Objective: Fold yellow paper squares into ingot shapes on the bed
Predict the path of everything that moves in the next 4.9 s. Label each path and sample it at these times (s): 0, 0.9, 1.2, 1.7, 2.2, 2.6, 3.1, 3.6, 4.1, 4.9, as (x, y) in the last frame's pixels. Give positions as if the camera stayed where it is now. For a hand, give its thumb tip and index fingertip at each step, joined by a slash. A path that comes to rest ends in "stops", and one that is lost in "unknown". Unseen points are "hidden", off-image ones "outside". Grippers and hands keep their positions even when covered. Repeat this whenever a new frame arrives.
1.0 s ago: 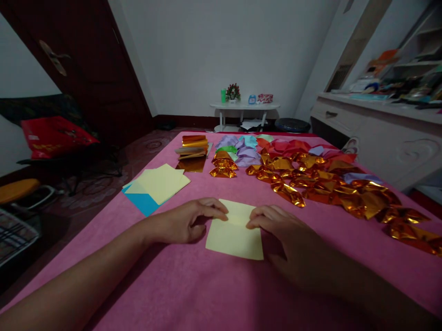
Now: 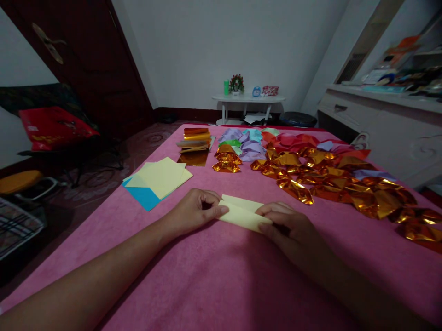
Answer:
yellow paper square: (242, 213) (241, 214) (241, 212) (241, 205) (239, 185) (241, 187) (241, 185) (240, 182) (242, 183) (244, 185)
right hand: (261, 223)/(261, 234) (260, 221)/(267, 223) (259, 221)/(260, 198) (252, 214)/(257, 207) (258, 190)/(264, 188) (256, 195)/(258, 178) (258, 191)/(255, 197) (258, 193)/(255, 194) (261, 190)/(257, 192) (263, 188)/(268, 195)

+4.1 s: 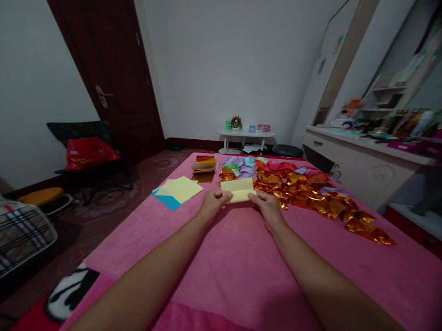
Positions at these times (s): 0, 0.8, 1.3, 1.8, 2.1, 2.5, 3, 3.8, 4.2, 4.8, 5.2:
yellow paper square: (238, 190) (240, 192) (240, 192) (240, 191) (240, 191) (240, 192) (237, 196) (236, 200) (236, 199) (240, 197) (239, 195)
left hand: (234, 194)/(233, 197) (232, 194)/(231, 196) (231, 194)/(229, 195) (231, 194)/(229, 195) (231, 194)/(229, 196) (231, 195)/(229, 197) (227, 197)/(225, 198) (223, 202)/(227, 200) (224, 205)/(223, 199) (230, 202)/(228, 198) (230, 198)/(229, 196)
right hand: (250, 194)/(249, 197) (252, 194)/(256, 200) (252, 193)/(256, 200) (253, 193)/(257, 199) (253, 193)/(257, 199) (253, 193)/(257, 199) (249, 198)/(255, 201) (249, 204)/(250, 201) (247, 201)/(249, 192) (252, 197)/(253, 191) (253, 194)/(253, 190)

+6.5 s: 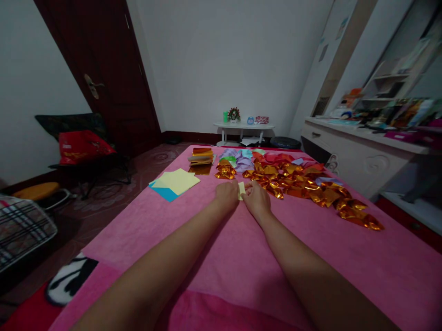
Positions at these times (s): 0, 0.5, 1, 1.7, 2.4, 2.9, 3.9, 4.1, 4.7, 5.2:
yellow paper square: (240, 190) (235, 192) (235, 192) (232, 193) (237, 191) (225, 203) stops
left hand: (237, 193)/(233, 187) (227, 196)/(228, 191) (225, 197)/(226, 197) (232, 205)/(230, 195) (234, 199)/(231, 200) unknown
right hand: (245, 194)/(245, 188) (246, 193)/(246, 186) (210, 202)/(223, 184) (236, 211)/(242, 192) (247, 207)/(242, 191) (241, 208)/(232, 208) (239, 215)/(229, 218) (240, 217)/(231, 220) (239, 219)/(232, 222) (238, 217)/(230, 217)

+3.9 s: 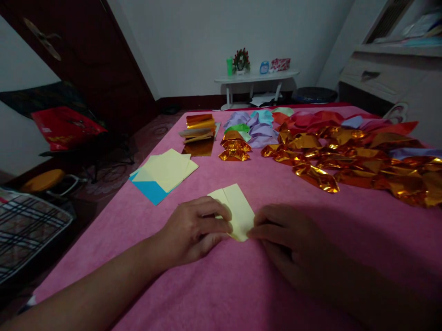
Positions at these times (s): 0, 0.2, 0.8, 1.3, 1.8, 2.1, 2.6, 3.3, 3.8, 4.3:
left hand: (228, 237)/(237, 233) (231, 230)/(236, 231) (231, 227)/(226, 231) (230, 227)/(223, 231) (230, 225)/(223, 233) (228, 227)/(221, 231) (225, 224)/(233, 227) (233, 235)/(240, 230) (224, 238)/(242, 237) (223, 239)/(243, 236)
right hand: (265, 238)/(248, 242) (266, 240)/(251, 245) (265, 243)/(253, 248) (264, 240)/(248, 239) (261, 243)/(244, 241) (260, 243)/(241, 239) (254, 242)/(242, 243) (267, 232)/(243, 225) (257, 227)/(250, 235) (248, 217)/(251, 221)

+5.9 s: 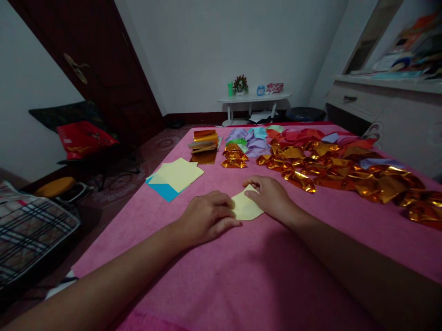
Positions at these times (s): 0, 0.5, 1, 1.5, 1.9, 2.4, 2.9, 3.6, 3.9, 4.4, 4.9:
yellow paper square: (247, 205) (255, 212) (260, 221) (246, 221) (239, 219) (240, 217) (241, 212) stops
left hand: (238, 220)/(237, 219) (242, 213)/(235, 206) (252, 213)/(247, 214) (238, 198)/(237, 207) (241, 195)/(249, 203) (248, 196)/(252, 200) (232, 234)/(244, 235) (229, 231)/(247, 227) (231, 237)/(248, 236) (228, 239)/(246, 241) (231, 237)/(248, 230)
right hand: (248, 191)/(244, 185) (262, 201)/(259, 197) (250, 202)/(253, 207) (261, 195)/(252, 196) (255, 217)/(243, 221) (256, 226)/(248, 229) (252, 222)/(256, 230) (255, 219)/(262, 224) (251, 220)/(257, 227) (254, 221)/(260, 226) (253, 220)/(261, 225)

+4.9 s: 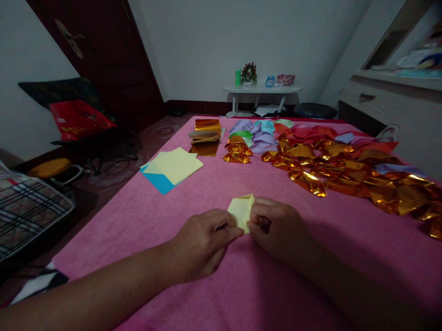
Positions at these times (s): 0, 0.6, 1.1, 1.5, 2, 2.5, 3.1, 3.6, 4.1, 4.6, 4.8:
yellow paper square: (240, 212) (242, 211) (242, 210) (240, 203) stops
left hand: (229, 240)/(248, 234) (224, 241)/(245, 240) (216, 230)/(240, 228) (238, 230)/(242, 225) (239, 223)/(243, 222) (237, 214)/(234, 217) (237, 214)/(236, 217) (232, 214)/(237, 209) (242, 214)/(236, 217) (231, 221)/(247, 228) (233, 221)/(248, 226)
right hand: (254, 222)/(262, 229) (255, 231)/(249, 238) (249, 225)/(247, 234) (259, 217)/(255, 223) (267, 222)/(257, 226) (257, 218)/(257, 224) (255, 219)/(250, 211) (255, 213)/(249, 211) (255, 210)/(250, 214) stops

